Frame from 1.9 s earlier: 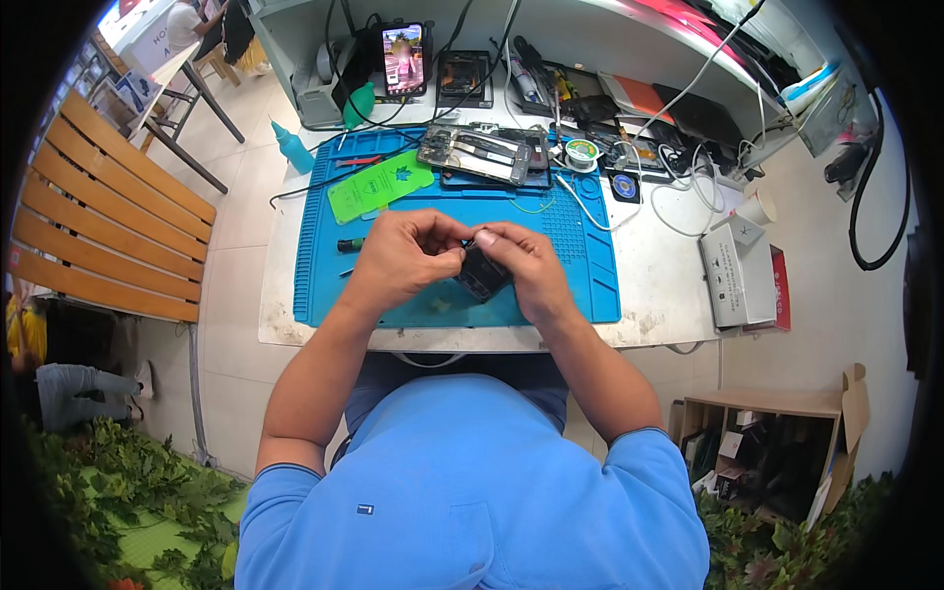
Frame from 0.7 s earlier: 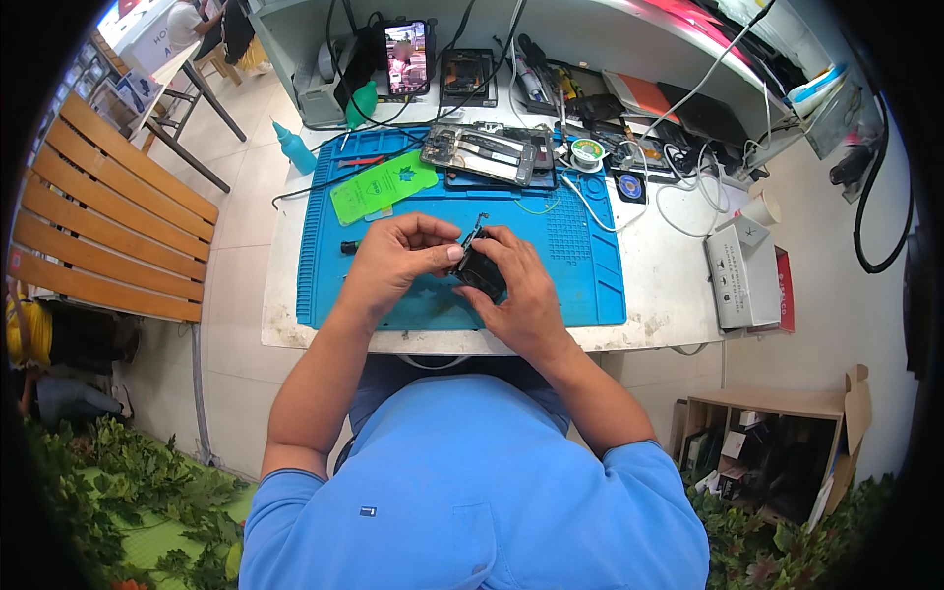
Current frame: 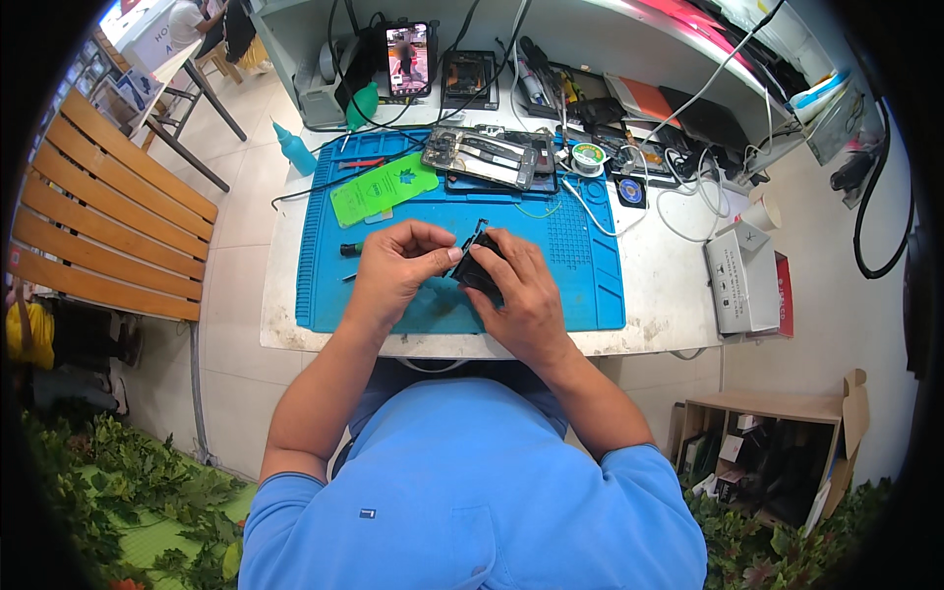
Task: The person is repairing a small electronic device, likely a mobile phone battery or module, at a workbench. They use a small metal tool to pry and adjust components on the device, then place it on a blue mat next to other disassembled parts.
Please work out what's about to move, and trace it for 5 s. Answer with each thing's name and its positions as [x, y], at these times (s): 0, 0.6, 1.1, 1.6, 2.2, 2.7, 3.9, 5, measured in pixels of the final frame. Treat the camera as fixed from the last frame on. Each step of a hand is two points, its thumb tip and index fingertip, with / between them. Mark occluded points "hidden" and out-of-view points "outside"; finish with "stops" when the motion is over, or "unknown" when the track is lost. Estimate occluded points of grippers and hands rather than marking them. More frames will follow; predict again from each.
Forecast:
black phone battery: [476, 274] [475, 274] [475, 276] [473, 276] [471, 278] [470, 279] [486, 282] [495, 280]
left hand: [455, 253]/[449, 241] [451, 253]/[448, 240] [456, 251]/[455, 237] [456, 252]/[457, 239] [456, 253]/[456, 241] [452, 249]/[456, 241] [464, 265]/[463, 249] [475, 264]/[472, 227]
right hand: [477, 292]/[478, 249] [476, 293]/[477, 250] [476, 293]/[474, 251] [475, 294]/[473, 252] [474, 296]/[471, 255] [473, 295]/[469, 254] [481, 252]/[481, 246] [492, 255]/[488, 246]

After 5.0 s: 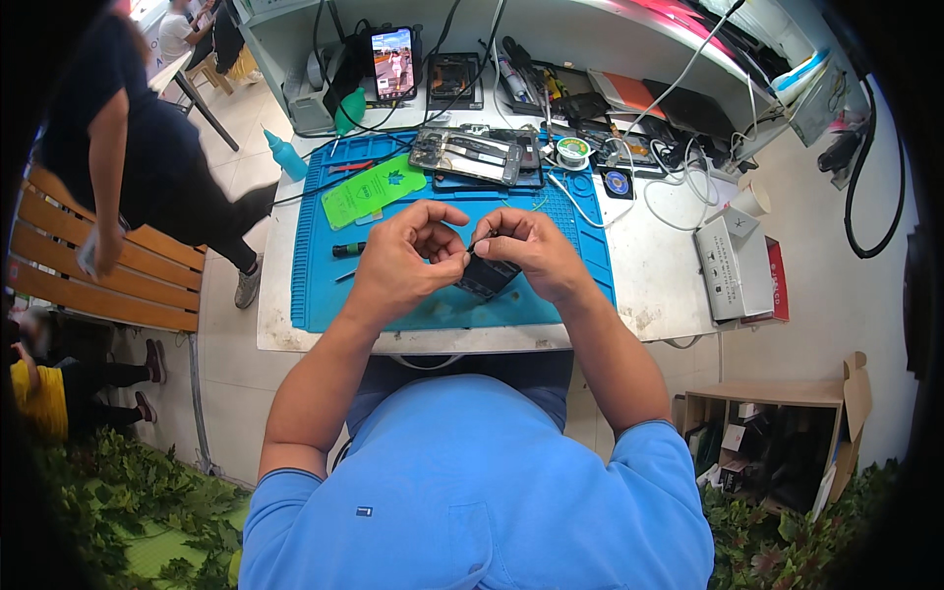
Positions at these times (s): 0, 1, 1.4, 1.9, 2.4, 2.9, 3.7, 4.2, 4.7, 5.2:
black phone battery: [485, 274] [479, 272] [480, 271] [478, 271] [480, 271] [483, 272] [478, 259] stops
left hand: [466, 258]/[461, 223] [462, 245]/[461, 221] [462, 243]/[461, 221] [461, 240]/[465, 227] [454, 257]/[464, 232] [464, 258]/[466, 223] [468, 239]/[466, 189] [469, 238]/[470, 192] [464, 244]/[468, 189] [454, 256]/[469, 211]
right hand: [481, 249]/[477, 241] [475, 249]/[470, 235] [478, 252]/[473, 234] [474, 241]/[473, 235] [472, 240]/[471, 235] [471, 235]/[471, 234] [479, 229]/[480, 229] [480, 228]/[482, 227] [478, 234]/[481, 230] [466, 271]/[448, 241]

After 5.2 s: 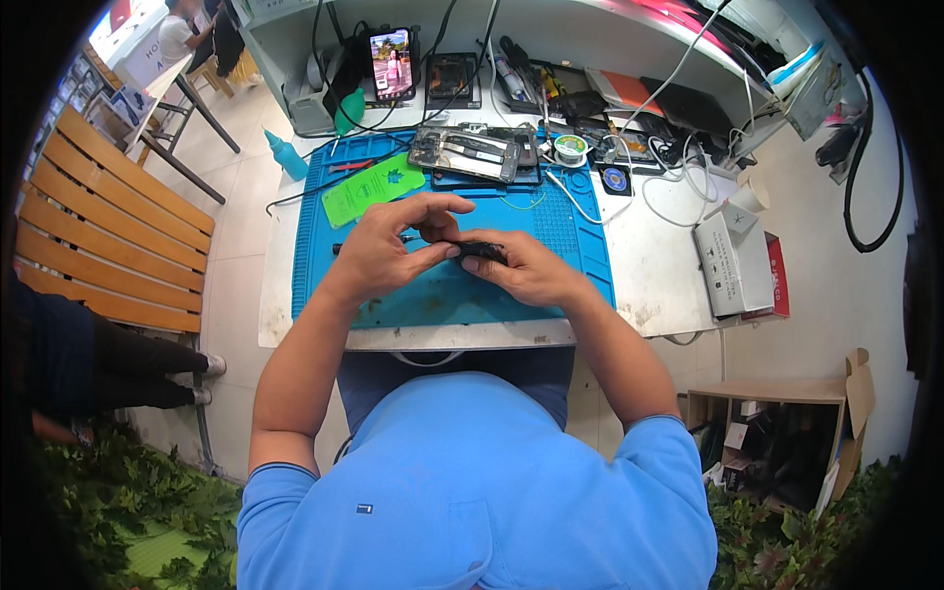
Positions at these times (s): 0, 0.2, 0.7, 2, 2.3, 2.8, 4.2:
left hand: [453, 253]/[467, 209] [440, 255]/[456, 217] [428, 234]/[429, 182] [438, 241]/[437, 207] [440, 243]/[437, 206] [443, 246]/[436, 207] [450, 257]/[440, 195]
right hand: [465, 268]/[448, 239] [462, 266]/[440, 243] [479, 266]/[466, 214] [477, 260]/[473, 203] [475, 268]/[473, 206] [467, 281]/[475, 226] [468, 239]/[465, 238]

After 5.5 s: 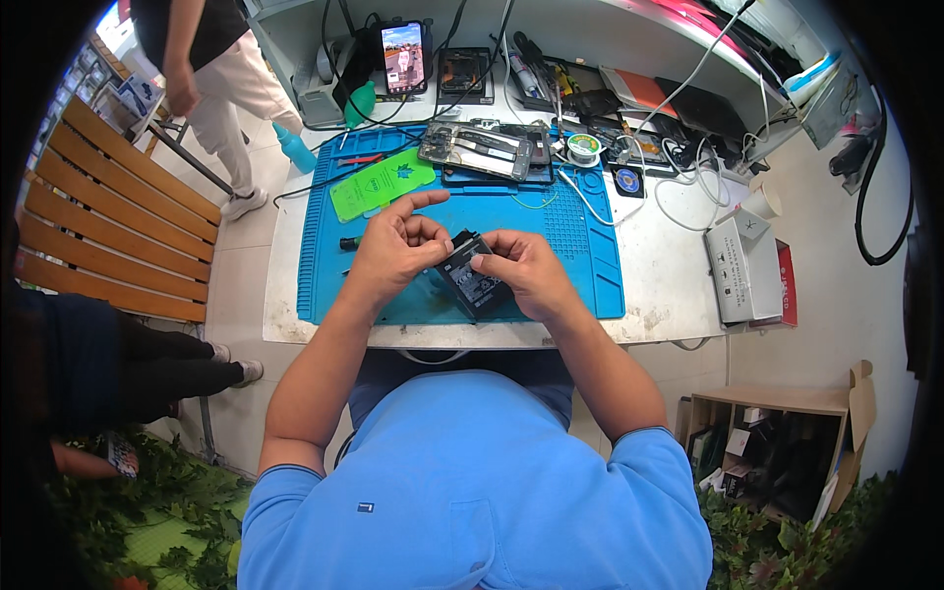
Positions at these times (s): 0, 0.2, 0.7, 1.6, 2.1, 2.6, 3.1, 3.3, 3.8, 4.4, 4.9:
left hand: [451, 245]/[445, 198] [451, 248]/[447, 198] [455, 252]/[451, 192] [458, 249]/[445, 200] [464, 253]/[450, 195] [445, 259]/[435, 204] [449, 263]/[439, 203] [450, 265]/[438, 199] [450, 272]/[455, 206] [441, 266]/[436, 221] [453, 271]/[449, 261]
right hand: [475, 261]/[465, 253] [473, 263]/[463, 257] [469, 272]/[460, 269] [473, 255]/[459, 260] [473, 237]/[460, 255] [474, 235]/[461, 253] [478, 239]/[465, 256] [479, 239]/[466, 254] [476, 242]/[469, 261] [476, 251]/[470, 256] [482, 249]/[472, 251]

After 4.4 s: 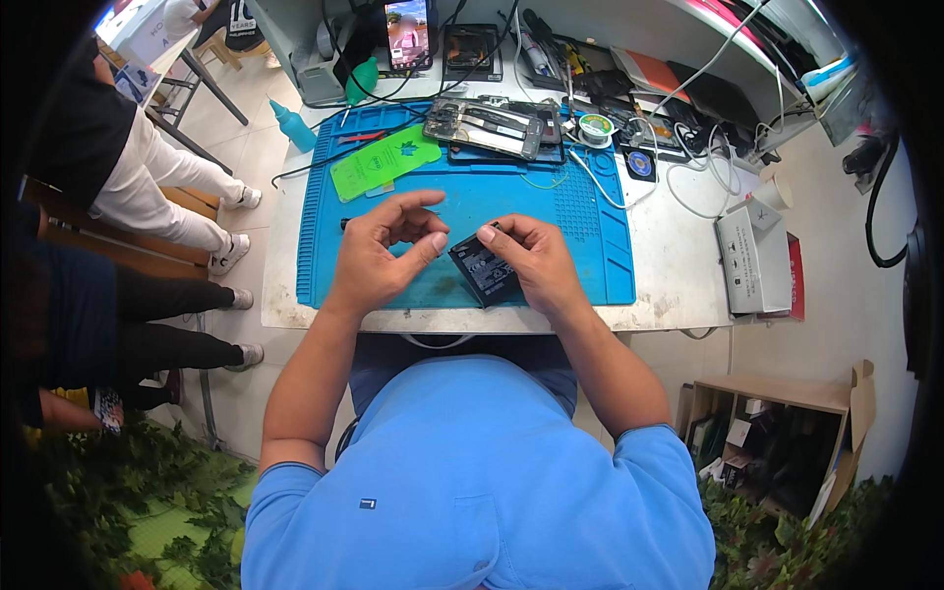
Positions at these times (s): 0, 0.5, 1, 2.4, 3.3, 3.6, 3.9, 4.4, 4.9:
left hand: [448, 247]/[443, 200] [460, 253]/[456, 242] [446, 233]/[451, 240] [450, 221]/[455, 204] [454, 232]/[449, 240] stops
right hand: [485, 232]/[477, 238] [491, 230]/[479, 232] [481, 237]/[474, 234] [472, 251]/[467, 241] [478, 243]/[468, 237] [474, 226]/[468, 235] [475, 225]/[469, 236] [473, 228]/[464, 236] [471, 236]/[463, 244]

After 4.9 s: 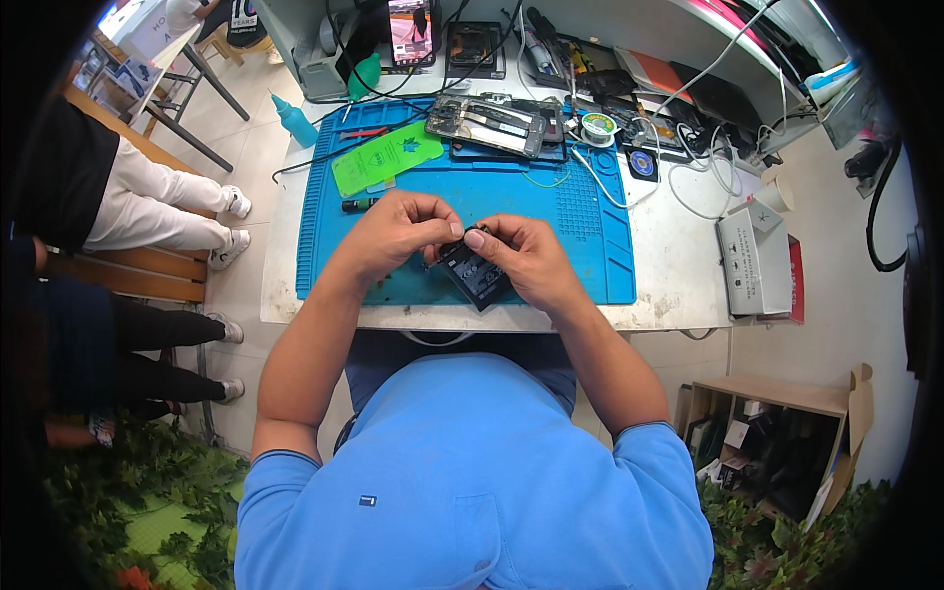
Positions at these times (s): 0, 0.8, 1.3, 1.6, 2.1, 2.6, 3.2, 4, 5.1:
black phone battery: [475, 271] [480, 258] [482, 256] [473, 242] [468, 242] [470, 247] [472, 247] [506, 242] [497, 257]
thin black plastic strip: hidden hidden hidden hidden hidden hidden hidden [429, 237] [442, 217]
left hand: [458, 229]/[457, 236] [457, 238]/[456, 195] [459, 234]/[455, 186] [461, 225]/[450, 180] [457, 219]/[438, 170] [456, 222]/[439, 176] [456, 226]/[440, 180] [379, 201]/[364, 163] [428, 231]/[429, 216]
right hand: [472, 234]/[463, 242] [480, 223]/[471, 228] [481, 224]/[477, 222] [485, 222]/[480, 215] [485, 226]/[480, 215] [480, 224]/[481, 219] [490, 234]/[493, 221] [512, 218]/[508, 208] [499, 234]/[491, 217]

